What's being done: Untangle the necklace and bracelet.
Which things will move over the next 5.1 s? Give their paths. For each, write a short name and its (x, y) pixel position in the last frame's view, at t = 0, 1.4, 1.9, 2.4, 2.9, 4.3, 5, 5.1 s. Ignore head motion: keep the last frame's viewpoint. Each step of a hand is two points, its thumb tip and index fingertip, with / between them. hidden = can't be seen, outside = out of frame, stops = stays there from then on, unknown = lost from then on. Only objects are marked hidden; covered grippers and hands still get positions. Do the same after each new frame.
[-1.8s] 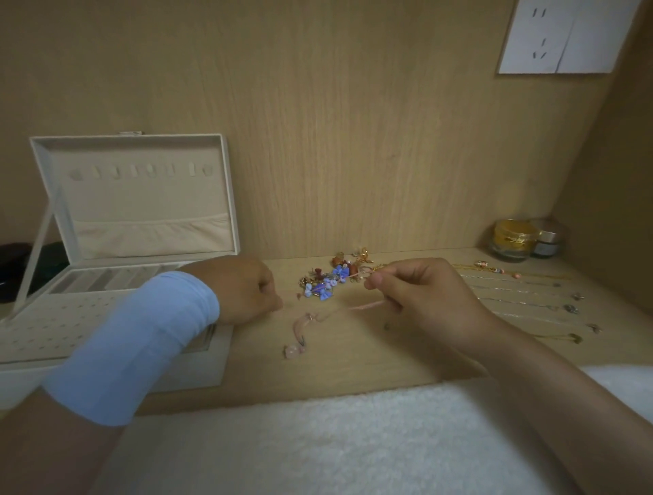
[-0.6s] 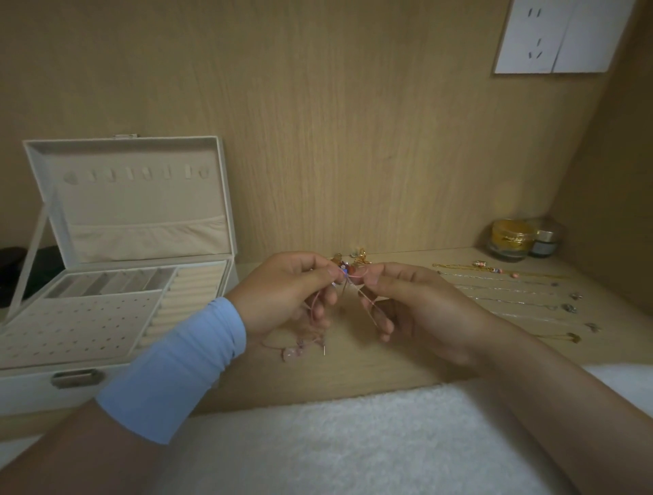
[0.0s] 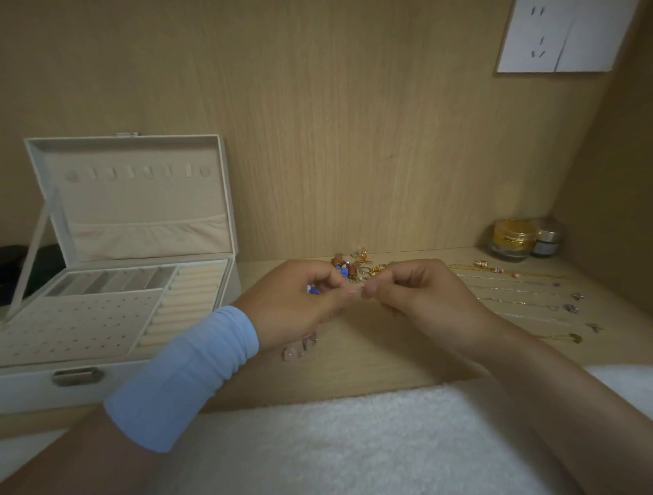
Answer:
pink cord necklace with pendant: (304, 342) (295, 332) (296, 336) (306, 342) (301, 337) stops
thin silver chain bracelet: (359, 292) (337, 297) (340, 287) (355, 274) (345, 288) (343, 279) (362, 249) (368, 256)
left hand: (352, 291)/(352, 301) (337, 258)/(341, 261) (333, 263)/(334, 266) (328, 271)/(332, 275) (337, 265)/(335, 275) (333, 255)/(356, 268) (332, 252)/(353, 260) (343, 267)/(359, 263)
right hand: (368, 285)/(366, 299) (341, 291)/(324, 278) (353, 285)/(349, 277) (381, 271)/(370, 268) (355, 304)/(341, 284) (357, 285)/(317, 278) (392, 236)/(353, 226) (392, 234)/(354, 225)

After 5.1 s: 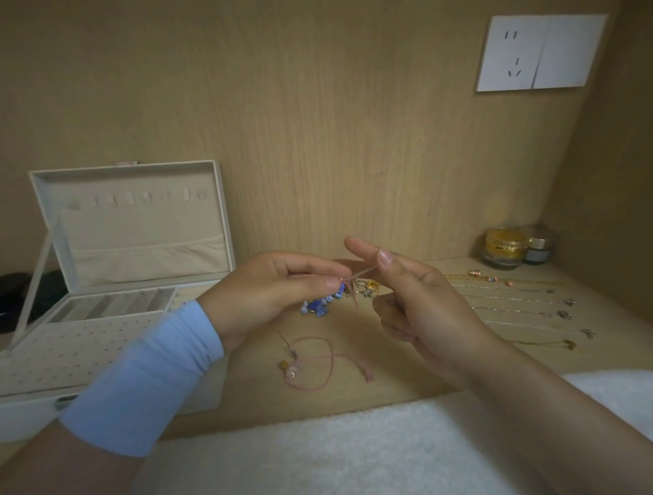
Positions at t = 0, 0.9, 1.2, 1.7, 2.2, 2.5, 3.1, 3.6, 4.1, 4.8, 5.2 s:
pink cord necklace with pendant: (298, 352) (302, 356) (300, 358) (289, 355) (288, 362) (290, 361) (281, 363) (289, 364) (285, 367) (285, 368) (270, 356)
thin silver chain bracelet: (359, 274) (357, 277) (348, 306) (336, 336) (353, 321) (353, 291) (343, 365) (341, 339) (355, 339) (354, 342) (332, 271)
left hand: (336, 284)/(351, 280) (342, 279)/(347, 293) (337, 290)/(337, 302) (325, 298)/(325, 311) (325, 306)/(323, 322) (321, 301)/(326, 317) (328, 304)/(332, 318) (345, 292)/(346, 299) (342, 303)/(340, 306) (333, 313)/(327, 322) (303, 264)/(309, 276)
right hand: (380, 252)/(344, 244) (373, 259)/(355, 257) (355, 303)/(348, 303) (346, 307)/(338, 308) (359, 289)/(350, 295) (370, 279)/(365, 292) (359, 379)/(337, 399) (345, 311)/(336, 326) (347, 322)/(344, 321) (360, 334)/(338, 331) (335, 251)/(331, 273)

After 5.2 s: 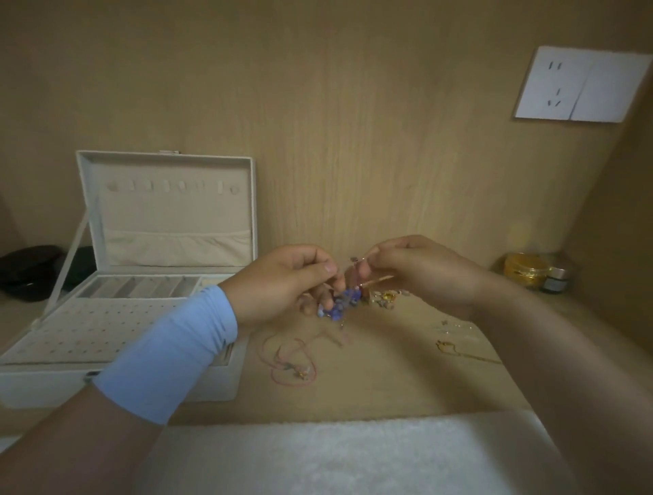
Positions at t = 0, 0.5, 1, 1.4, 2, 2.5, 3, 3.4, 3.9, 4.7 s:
pink cord necklace with pendant: (292, 355) (291, 340) (292, 338) (291, 338) (296, 337) (296, 342) (296, 343) (323, 348) (329, 347) (320, 344)
thin silver chain bracelet: (359, 280) (337, 250) (353, 235) (351, 230) (348, 243) (345, 248) (343, 258) (337, 259) (326, 263) (339, 257)
left hand: (332, 269)/(337, 281) (322, 253)/(322, 259) (325, 247)/(324, 258) (317, 246)/(329, 258) (325, 241)/(333, 240) (328, 257)/(332, 261) (324, 270)/(330, 276) (314, 266)/(318, 264) (310, 252)/(308, 251) (312, 256)/(321, 270)
right hand: (364, 260)/(359, 281) (355, 234)/(355, 262) (374, 218)/(371, 240) (337, 250)/(372, 231) (335, 253)/(367, 230) (332, 266)/(362, 242) (334, 272)/(345, 249) (329, 285)/(317, 257) (342, 270)/(331, 268) (368, 248)/(378, 258)

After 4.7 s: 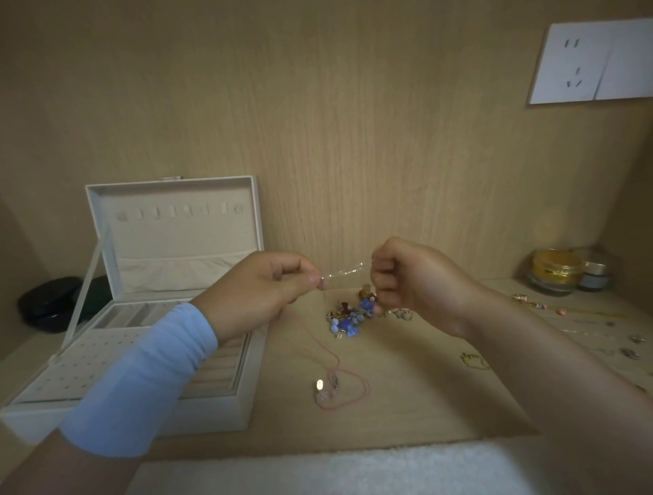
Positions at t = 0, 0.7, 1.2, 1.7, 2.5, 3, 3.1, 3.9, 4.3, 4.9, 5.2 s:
pink cord necklace with pendant: (331, 367) (294, 371) (297, 370) (293, 368) (285, 375) (276, 373) (278, 375) (286, 368) (280, 372) (289, 373) (296, 380)
thin silver chain bracelet: (345, 272) (330, 281) (363, 259) (339, 304) (333, 302) (311, 328) (315, 333) (327, 281) (330, 277) (329, 262) (333, 256)
left hand: (317, 274)/(327, 287) (291, 259)/(292, 277) (334, 293)/(337, 312) (315, 277)/(325, 296) (307, 305)/(313, 303) (316, 292)/(321, 296) (317, 289)/(326, 295) (313, 262)/(323, 266) (317, 273)/(324, 274) (314, 263)/(314, 275) (306, 255)/(306, 263)
right hand: (376, 259)/(387, 270) (361, 281)/(375, 310) (379, 213)/(390, 240) (357, 316)/(392, 332) (366, 288)/(389, 314) (322, 396)/(306, 411) (329, 393)/(308, 403) (331, 285)/(325, 294) (349, 293)/(345, 291) (346, 257)/(340, 273) (349, 247)/(353, 291)

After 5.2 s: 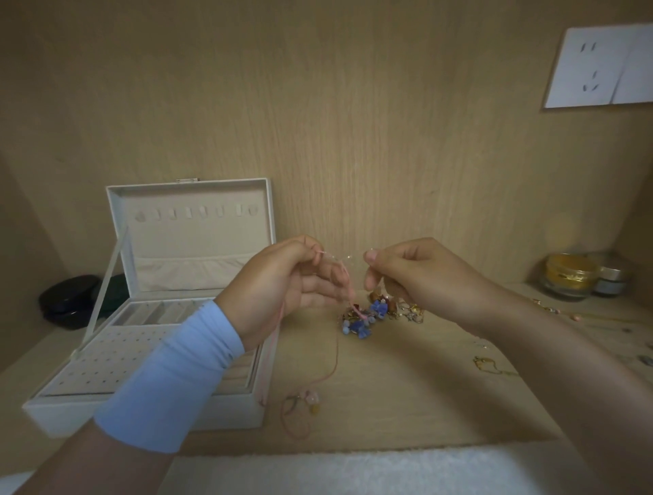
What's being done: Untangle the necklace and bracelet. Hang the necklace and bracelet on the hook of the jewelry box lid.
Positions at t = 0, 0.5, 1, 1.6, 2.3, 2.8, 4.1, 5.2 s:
pink cord necklace with pendant: (311, 380) (306, 379) (303, 375) (304, 381) (305, 394) (305, 398) (241, 370) (286, 404)
thin silver chain bracelet: (348, 257) (357, 260) (361, 262) (408, 232) (429, 301) (379, 321) (554, 418) (459, 412)
left hand: (322, 256)/(322, 264) (319, 279)/(320, 282) (331, 276)/(332, 291) (310, 288)/(312, 297) (371, 277)/(378, 260) (383, 295)/(394, 301) (453, 383)/(453, 379) (325, 340)/(328, 353)
right hand: (364, 249)/(367, 292) (395, 233)/(418, 258) (390, 228)/(388, 239) (423, 204)/(431, 224) (376, 252)/(384, 281) (375, 275)/(390, 296) (624, 411)/(605, 413) (374, 311)/(369, 326)

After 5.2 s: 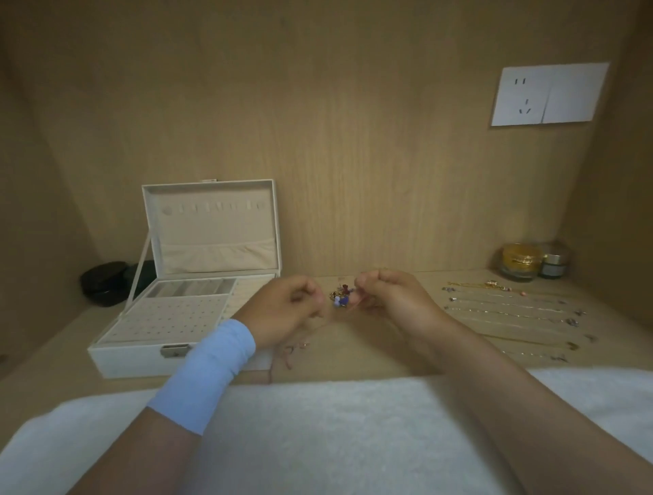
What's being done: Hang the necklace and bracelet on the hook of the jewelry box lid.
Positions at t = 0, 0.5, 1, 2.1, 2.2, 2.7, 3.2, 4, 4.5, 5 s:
pink cord necklace with pendant: (290, 347) (282, 327) (256, 330) (267, 335) (269, 329) (261, 241) (256, 251) (271, 262) (275, 262) (270, 267)
left hand: (319, 301)/(322, 309) (237, 232)/(237, 239) (291, 262)/(295, 232) (270, 277)/(275, 285) (276, 262)/(281, 270) (266, 147)/(272, 151) (259, 199)/(259, 203) (275, 223)/(269, 232) (273, 235)/(279, 242) (275, 225)/(282, 229)
right hand: (357, 279)/(353, 290) (369, 262)/(367, 277) (295, 242)/(291, 261) (312, 340)/(314, 335) (306, 297)/(310, 304) (285, 158)/(266, 174) (299, 199)/(296, 203) (296, 216)/(305, 227) (306, 229)/(315, 245) (279, 231)/(269, 206)

